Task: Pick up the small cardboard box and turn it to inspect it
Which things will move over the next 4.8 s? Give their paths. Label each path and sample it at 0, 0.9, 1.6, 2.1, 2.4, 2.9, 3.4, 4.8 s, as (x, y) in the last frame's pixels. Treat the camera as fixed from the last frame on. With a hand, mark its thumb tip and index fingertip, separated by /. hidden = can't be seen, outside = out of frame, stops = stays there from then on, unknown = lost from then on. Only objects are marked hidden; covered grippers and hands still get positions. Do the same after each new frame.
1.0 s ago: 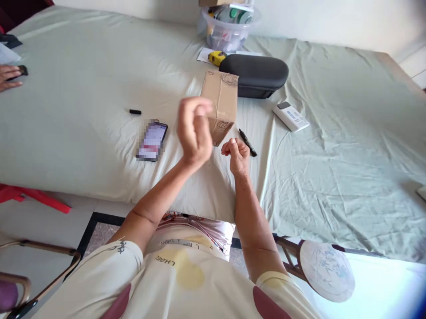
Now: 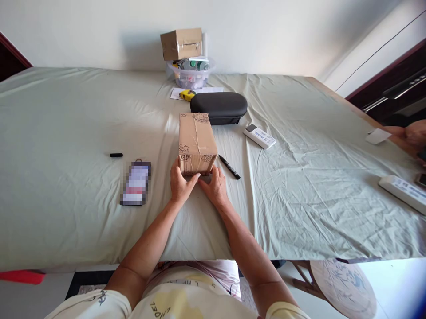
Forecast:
left hand: (198, 172)/(180, 158) (186, 168)/(174, 155) (188, 168)/(171, 156) (185, 166)/(172, 155) (183, 165)/(173, 154) (185, 164)/(175, 153) (179, 165)/(174, 154) (196, 171)/(178, 160)
right hand: (199, 177)/(206, 165) (198, 175)/(199, 179) (197, 175)/(193, 178) unknown

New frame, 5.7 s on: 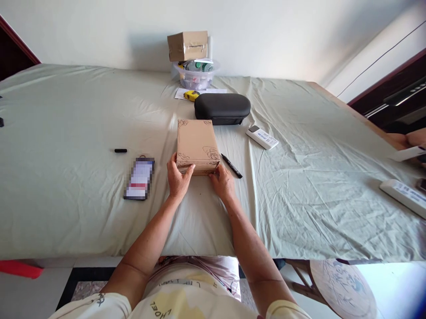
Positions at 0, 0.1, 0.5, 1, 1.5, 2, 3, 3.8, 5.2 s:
small cardboard box with doodles: (197, 146) (197, 146) (200, 145) (203, 145) (202, 145) (201, 144) (197, 142) (203, 139) (206, 144)
left hand: (192, 163)/(176, 153) (193, 164)/(175, 155) (194, 167)/(176, 152) (201, 171)/(182, 153) (197, 170)/(179, 153) (194, 166)/(175, 151) (195, 163)/(168, 148) (196, 165)/(188, 152) (187, 162)/(186, 166)
right hand: (212, 175)/(212, 168) (212, 175)/(211, 168) (214, 173)/(214, 164) (205, 172)/(217, 162) (211, 170)/(216, 161) (217, 169)/(216, 161) (206, 169)/(206, 171) (208, 167)/(208, 175) (219, 166)/(217, 164)

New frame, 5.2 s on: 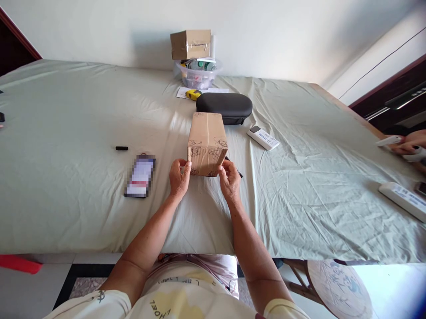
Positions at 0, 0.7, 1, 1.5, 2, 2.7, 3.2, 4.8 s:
small cardboard box with doodles: (207, 144) (209, 148) (209, 148) (205, 142) (208, 141) (203, 140) (203, 143) (196, 149)
left hand: (188, 161)/(186, 165) (188, 162)/(189, 156) (189, 162)/(190, 156) (184, 161)/(186, 160) (184, 163)/(187, 159) (181, 161)/(182, 155) (181, 162)/(182, 154) unknown
right hand: (220, 165)/(218, 163) (223, 168)/(222, 155) (221, 167)/(223, 155) (211, 174)/(210, 166) (211, 173)/(211, 169) (203, 172)/(205, 174) (223, 166)/(227, 155) (251, 164)/(247, 156)

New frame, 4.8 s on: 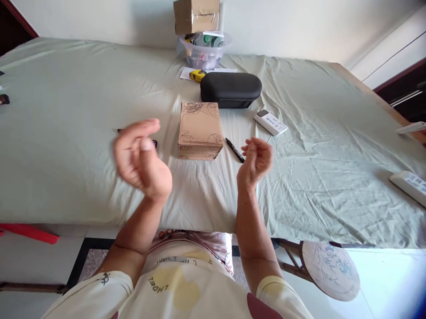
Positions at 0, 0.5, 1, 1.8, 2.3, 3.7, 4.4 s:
black marker pen: (234, 150) (234, 150) (234, 150) (234, 150) (234, 150) (243, 143) (220, 164)

